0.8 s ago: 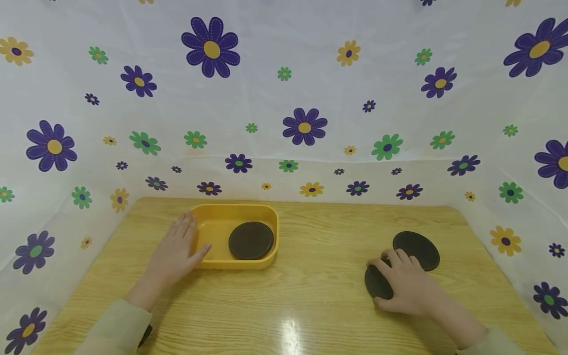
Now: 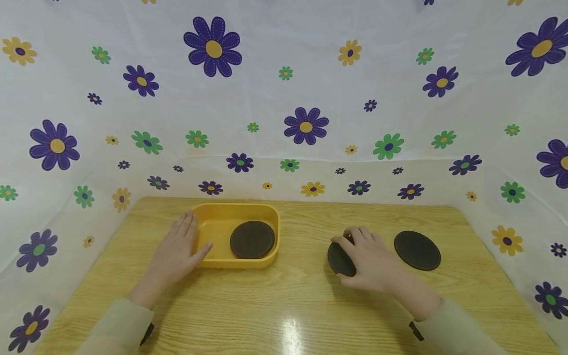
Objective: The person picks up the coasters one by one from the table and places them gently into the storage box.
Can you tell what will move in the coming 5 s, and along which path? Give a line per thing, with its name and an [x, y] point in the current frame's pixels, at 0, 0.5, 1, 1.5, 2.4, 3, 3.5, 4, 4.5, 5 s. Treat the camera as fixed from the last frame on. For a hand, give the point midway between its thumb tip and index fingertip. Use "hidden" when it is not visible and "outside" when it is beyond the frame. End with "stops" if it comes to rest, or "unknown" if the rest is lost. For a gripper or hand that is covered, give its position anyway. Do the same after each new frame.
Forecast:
round black coaster: [345, 256] [319, 242] [293, 227] [267, 225] [249, 238] [249, 238] [254, 237] stops
right hand: [335, 254] [310, 241] [285, 228] [260, 226] [241, 235] [242, 234] [252, 228] [283, 218] [320, 216] [360, 218]

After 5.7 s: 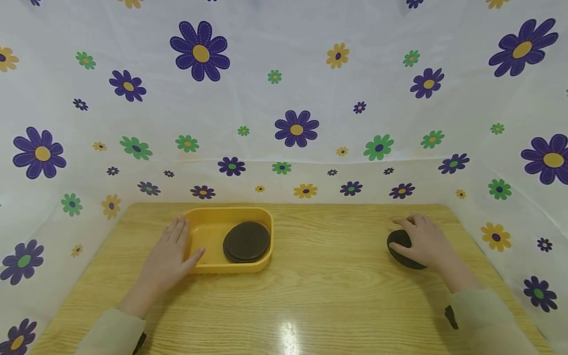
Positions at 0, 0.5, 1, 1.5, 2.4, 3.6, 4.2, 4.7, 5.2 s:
round black coaster: [409, 249] [409, 249] [407, 247] [406, 245] [394, 236] [333, 215] [307, 218] [284, 220] [261, 224]
right hand: [388, 231] [397, 241] [395, 243] [395, 242] [385, 231] [328, 213] [302, 216] [280, 220] [258, 225]

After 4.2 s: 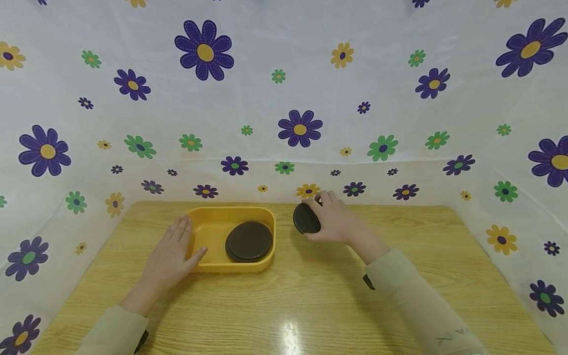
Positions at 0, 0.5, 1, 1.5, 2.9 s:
round black coaster: [310, 218] [287, 220] [264, 224] [246, 232] [246, 241]
right hand: [305, 216] [283, 220] [260, 225] [243, 231] [238, 241]

